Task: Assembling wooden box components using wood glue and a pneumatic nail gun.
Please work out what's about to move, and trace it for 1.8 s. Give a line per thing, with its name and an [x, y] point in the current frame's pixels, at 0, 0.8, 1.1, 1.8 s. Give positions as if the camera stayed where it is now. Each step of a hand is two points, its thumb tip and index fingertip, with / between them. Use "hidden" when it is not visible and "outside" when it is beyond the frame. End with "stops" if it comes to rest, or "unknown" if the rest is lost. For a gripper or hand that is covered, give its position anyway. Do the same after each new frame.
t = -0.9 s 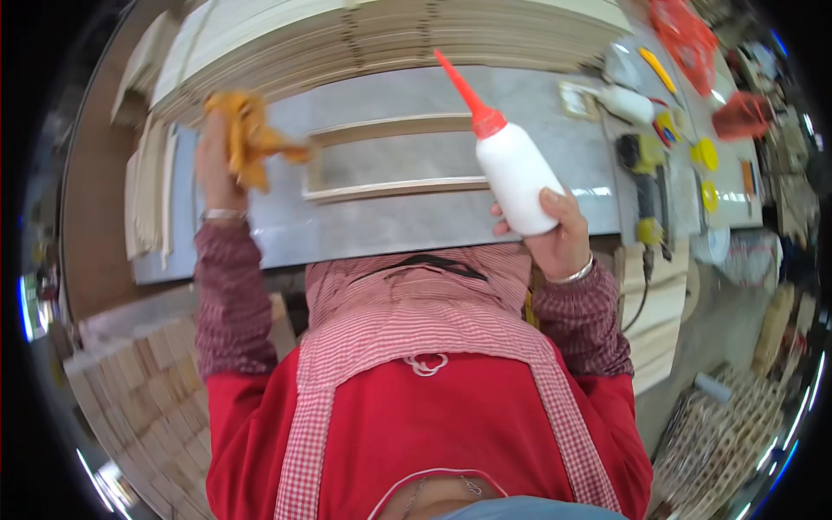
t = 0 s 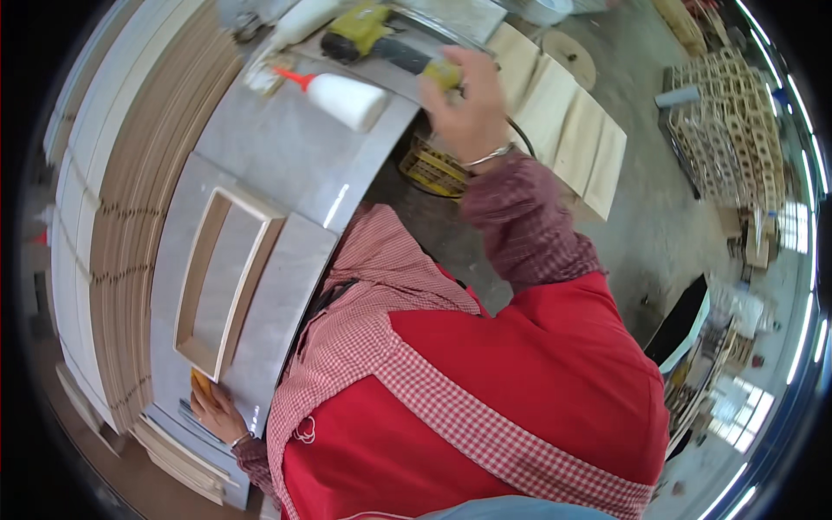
thin pale wooden panel: [545, 108] [545, 108] [550, 102] [481, 88]
left hand: [216, 386]/[193, 379] [191, 393]/[169, 388] [195, 404]/[172, 400] [205, 340]/[157, 318]
right hand: [422, 82]/[445, 51] [527, 120]/[552, 121] [512, 116]/[544, 113] [563, 83]/[482, 62]

